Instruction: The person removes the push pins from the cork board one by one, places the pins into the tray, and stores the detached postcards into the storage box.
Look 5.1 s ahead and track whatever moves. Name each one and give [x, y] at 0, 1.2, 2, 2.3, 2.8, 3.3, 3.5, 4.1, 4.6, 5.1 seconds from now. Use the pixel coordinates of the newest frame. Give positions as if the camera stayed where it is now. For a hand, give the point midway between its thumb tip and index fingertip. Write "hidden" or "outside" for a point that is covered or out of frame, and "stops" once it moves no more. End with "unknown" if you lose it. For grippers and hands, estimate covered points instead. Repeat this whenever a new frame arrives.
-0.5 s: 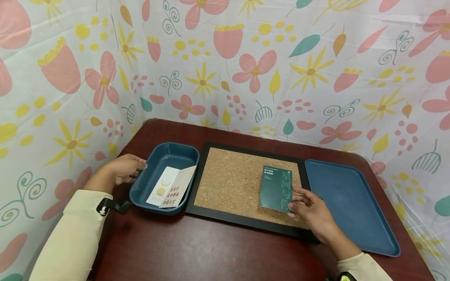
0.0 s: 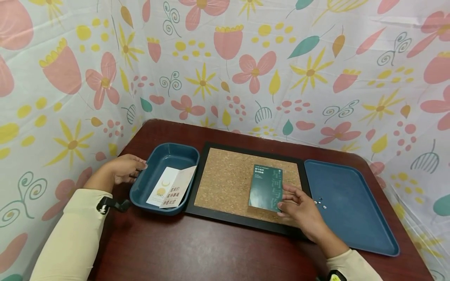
dark green postcard: [266, 188] [247, 188] [235, 190] [230, 189] [222, 189] [215, 188] [213, 188] [208, 189] stops
right hand: [288, 195] [269, 195] [257, 196] [252, 196] [243, 195] [236, 195] [234, 194] [229, 194] stops

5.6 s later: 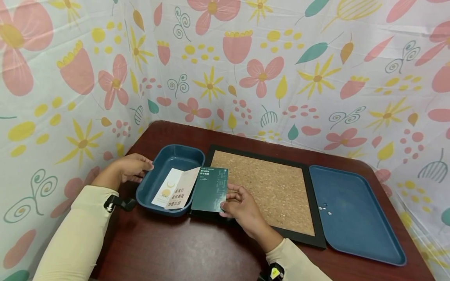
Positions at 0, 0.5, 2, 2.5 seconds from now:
dark green postcard: [210, 190] [205, 188] [191, 186] [183, 190]
pale postcard with red characters: [182, 190] [177, 190] [168, 190] [168, 190]
right hand: [230, 195] [225, 192] [210, 191] [207, 191]

